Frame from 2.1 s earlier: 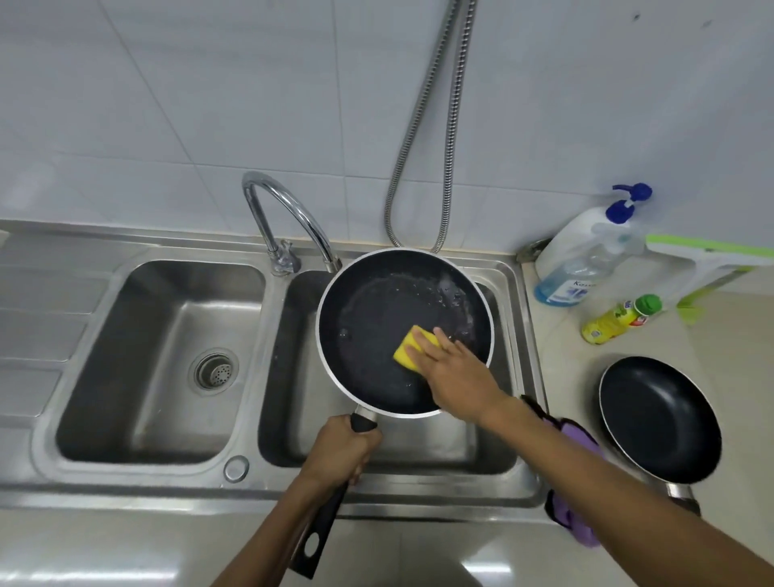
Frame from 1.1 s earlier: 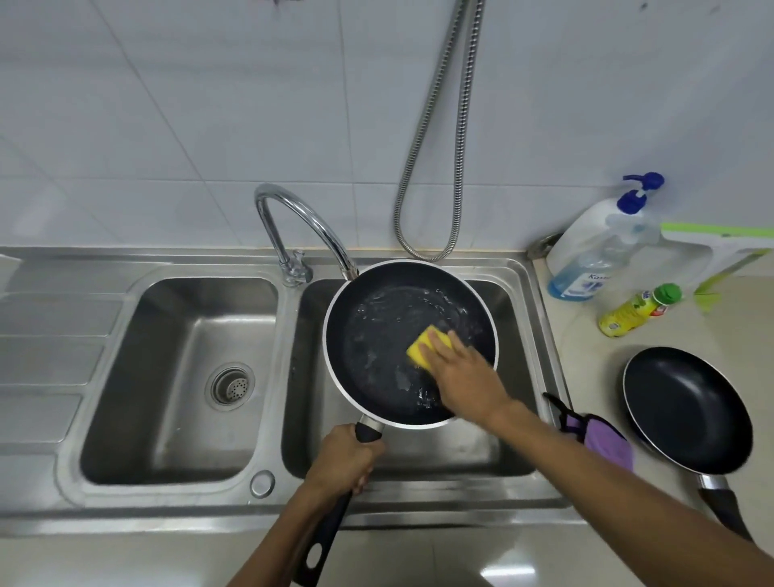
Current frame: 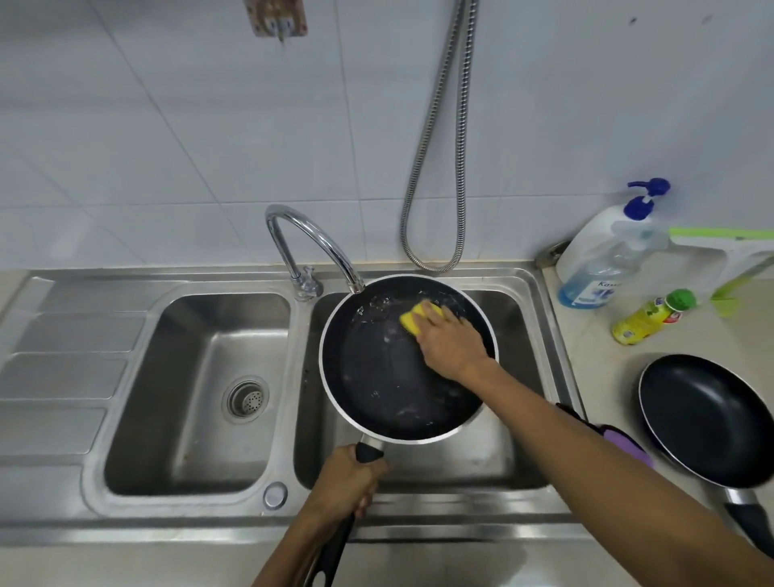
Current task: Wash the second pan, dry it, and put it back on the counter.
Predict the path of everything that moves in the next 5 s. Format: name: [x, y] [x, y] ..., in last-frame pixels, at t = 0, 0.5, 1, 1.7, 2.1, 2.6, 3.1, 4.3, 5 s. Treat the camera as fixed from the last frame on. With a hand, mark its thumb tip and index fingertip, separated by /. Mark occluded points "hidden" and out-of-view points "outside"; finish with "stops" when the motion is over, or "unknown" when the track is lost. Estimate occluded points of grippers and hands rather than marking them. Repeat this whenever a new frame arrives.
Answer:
black frying pan with purple underside: [408, 359] [413, 360] [396, 363] [392, 364] [403, 369] [431, 357] [421, 360] [412, 357] [403, 347]
yellow sponge: [420, 317] [358, 399] [496, 327] [510, 313] [571, 336] [579, 348] stops
left hand: [390, 464]/[375, 473] [399, 454]/[382, 470] [390, 459]/[369, 475] [394, 461]/[378, 475] [407, 468]/[388, 482] [467, 439]/[445, 466] [481, 421]/[468, 452] [316, 301]/[312, 277] [317, 364]/[313, 325]
right hand: [424, 339]/[417, 314] [339, 404]/[358, 392] [501, 303]/[490, 321] [498, 300]/[497, 324] [549, 353]/[574, 328] [449, 460]/[471, 462] [458, 483]/[466, 437] [448, 497]/[459, 455] [445, 485]/[454, 445]

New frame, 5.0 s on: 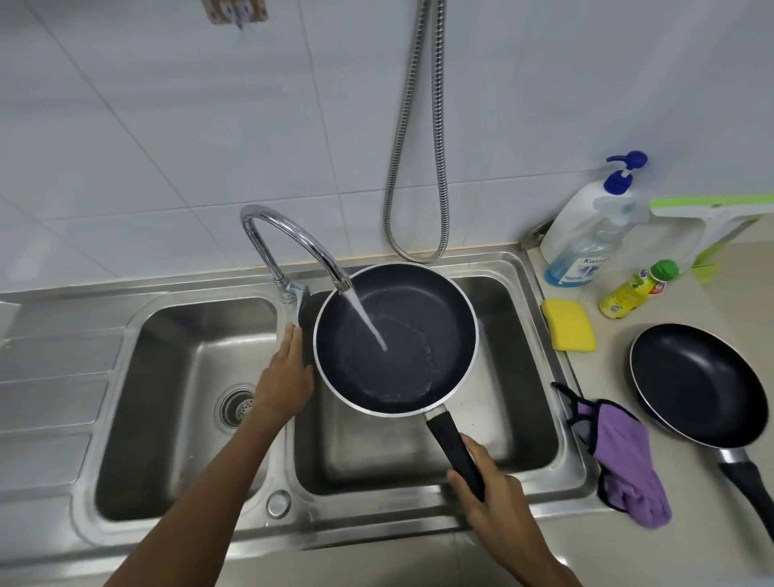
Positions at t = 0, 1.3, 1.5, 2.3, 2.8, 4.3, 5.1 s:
black frying pan with purple underside: [395, 341] [380, 327] [397, 339] [422, 322] [425, 315] [463, 352] [460, 345]
purple cloth with black trim: [625, 461] [625, 461] [625, 461] [625, 461] [625, 461] [437, 379] [512, 339]
left hand: [309, 367]/[302, 326] [442, 425]/[447, 437] [455, 451]/[456, 460] [299, 297]/[300, 293] [357, 380]/[361, 374] [438, 484]/[426, 500] [431, 473]/[404, 488]
right hand: [450, 476]/[455, 435] [443, 466]/[442, 421] [464, 480]/[464, 436] [555, 478]/[526, 401] [575, 440]/[536, 376] [413, 385]/[404, 353] [502, 359]/[491, 326]

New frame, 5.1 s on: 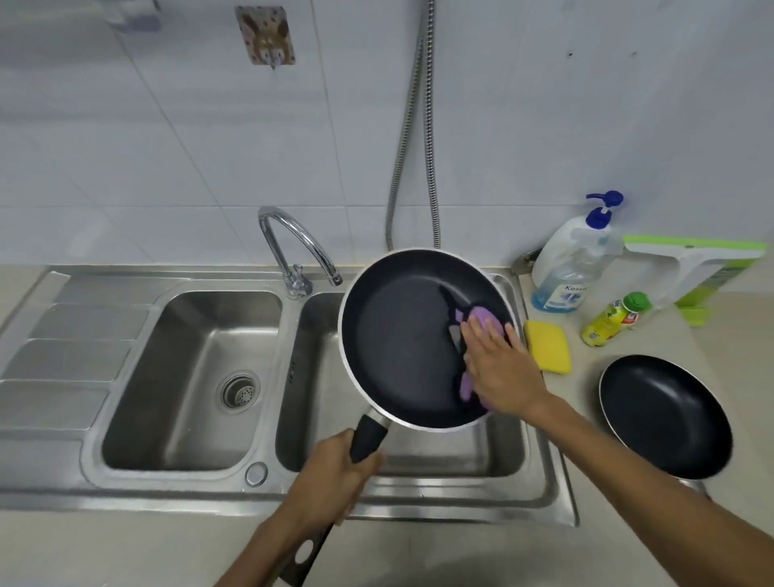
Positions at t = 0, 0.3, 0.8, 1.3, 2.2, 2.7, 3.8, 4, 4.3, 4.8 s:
black frying pan with purple underside: [427, 341] [461, 337] [436, 328] [490, 340] [419, 342] [440, 374] [460, 332] [492, 317] [567, 350] outside
purple cloth with black trim: [479, 345] [459, 282] [473, 297] [463, 237] [505, 318] [411, 344] [603, 484] stops
left hand: [385, 447]/[361, 459] [408, 442]/[383, 457] [399, 437]/[377, 451] [446, 456]/[419, 468] [373, 448]/[358, 431] [351, 476]/[353, 438] [461, 485]/[447, 505] [523, 501]/[509, 502] outside outside
right hand: [469, 362]/[465, 333] [450, 295]/[457, 264] [469, 311]/[465, 279] [434, 275]/[441, 230] [516, 286]/[498, 263] [387, 343]/[399, 343] [568, 480]/[553, 450] [546, 545]/[548, 487] outside outside

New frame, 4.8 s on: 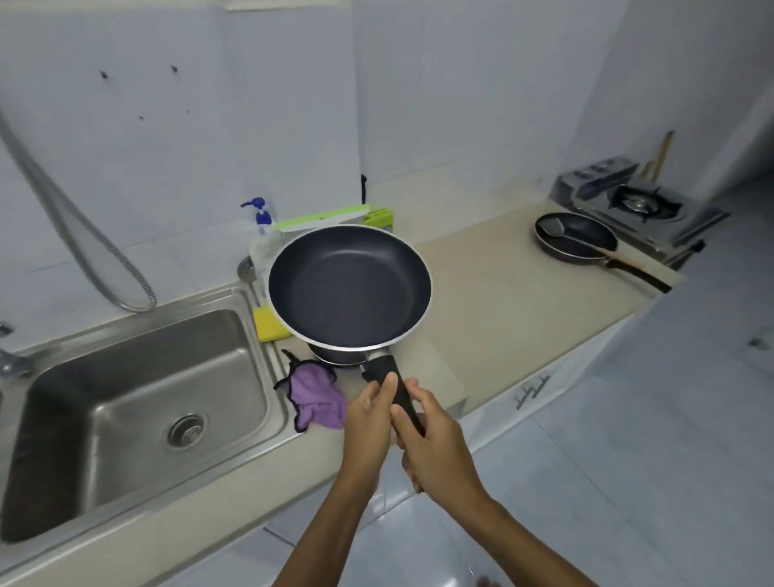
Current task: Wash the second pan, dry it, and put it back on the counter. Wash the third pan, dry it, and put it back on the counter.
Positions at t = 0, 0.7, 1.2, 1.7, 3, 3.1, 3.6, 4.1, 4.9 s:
black frying pan with purple underside: [350, 289] [485, 285] [481, 271] [480, 280] [459, 294] stops
black frying pan with silver rim: [576, 238] [576, 238] [576, 238] [576, 238] [576, 238] [576, 238] [576, 238] [577, 234] [410, 274]
metal spatula with wooden handle: [593, 247] [593, 247] [593, 247] [593, 247] [593, 247] [593, 247] [593, 247] [591, 238] [453, 283]
left hand: [395, 376]/[411, 384] [550, 336]/[562, 343] [534, 301]/[545, 305] [531, 304]/[539, 311] [535, 314]/[519, 313] [553, 301]/[536, 293] [622, 250]/[629, 267] [611, 239]/[634, 246] [491, 301]/[517, 304]
right hand: [393, 405]/[397, 379] [562, 350]/[558, 337] [541, 311]/[540, 300] [542, 311]/[538, 304] [550, 315]/[543, 313] [566, 300]/[559, 299] [646, 252]/[644, 263] [636, 251]/[642, 270] [528, 308]/[555, 338]

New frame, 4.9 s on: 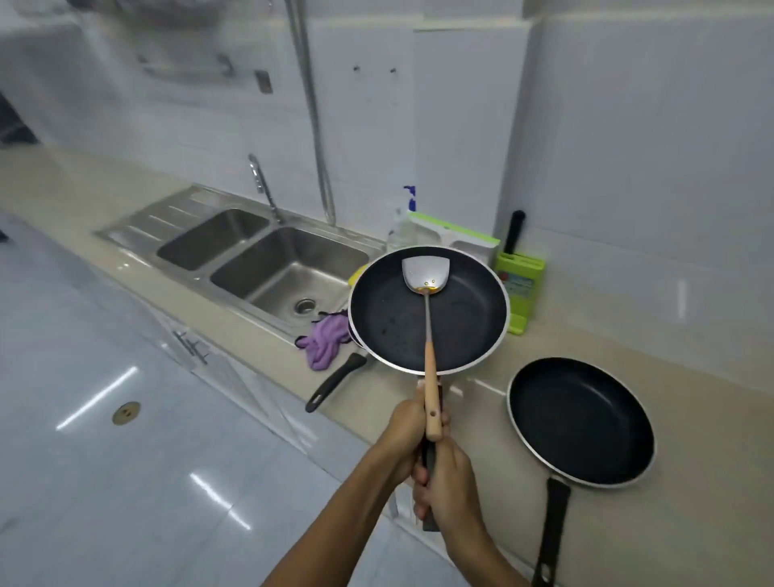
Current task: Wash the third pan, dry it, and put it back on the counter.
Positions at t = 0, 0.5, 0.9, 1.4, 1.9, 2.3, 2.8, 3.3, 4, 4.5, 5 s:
black frying pan with silver rim: [429, 311] [266, 270] [274, 260] [276, 254] [278, 253] [276, 250] [279, 247] [281, 248] [284, 254] stops
metal spatula with wooden handle: [429, 341] [245, 301] [239, 248] [283, 235] [293, 267] [294, 270] [258, 237] stops
chrome faucet handle: [278, 217] [278, 217] [278, 217] [278, 217] [278, 217] [278, 217] [278, 217] [278, 217] [271, 210] [266, 205] [266, 205]
left hand: [426, 382]/[444, 411] [249, 314]/[267, 344] [245, 288]/[255, 307] [246, 275]/[232, 283] [244, 271]/[230, 277] [246, 264]/[232, 275] [253, 261]/[258, 280] [251, 212]/[251, 214] [260, 210]/[267, 201] [257, 224]/[260, 211] [258, 223]/[261, 213]
right hand: [441, 422]/[420, 471] [268, 367]/[258, 379] [238, 285]/[245, 293] [274, 276]/[272, 284] [292, 295]/[291, 306] [295, 300]/[300, 311] [245, 265]/[234, 281] [246, 268]/[245, 291] [258, 268]/[255, 285] [252, 279]/[254, 286] [253, 280]/[257, 288]

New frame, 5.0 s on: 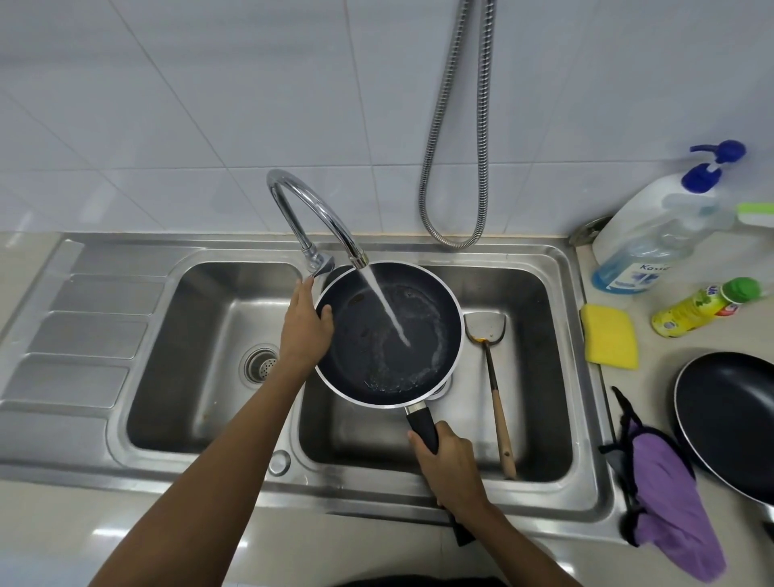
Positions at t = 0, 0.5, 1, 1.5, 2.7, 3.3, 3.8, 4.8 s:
yellow sponge: [610, 336] [610, 336] [610, 336] [610, 336] [425, 303] [383, 317] [398, 293] [444, 301]
black frying pan with silver rim: [388, 335] [388, 335] [386, 336] [392, 341] [412, 329] [404, 320] [420, 326] [417, 323]
left hand: [328, 307]/[312, 281] [330, 294]/[308, 267] [353, 331]/[356, 333] [458, 434]/[456, 454] [419, 443]/[405, 459] [395, 438]/[383, 444] [396, 446]/[381, 452] [393, 445]/[376, 455]
right hand: [413, 432]/[425, 439] [412, 431]/[424, 438] [414, 432]/[426, 441] [444, 458]/[426, 463] [440, 336]/[431, 322] [386, 343]/[384, 317] [399, 314]/[395, 290] [460, 328]/[442, 299]

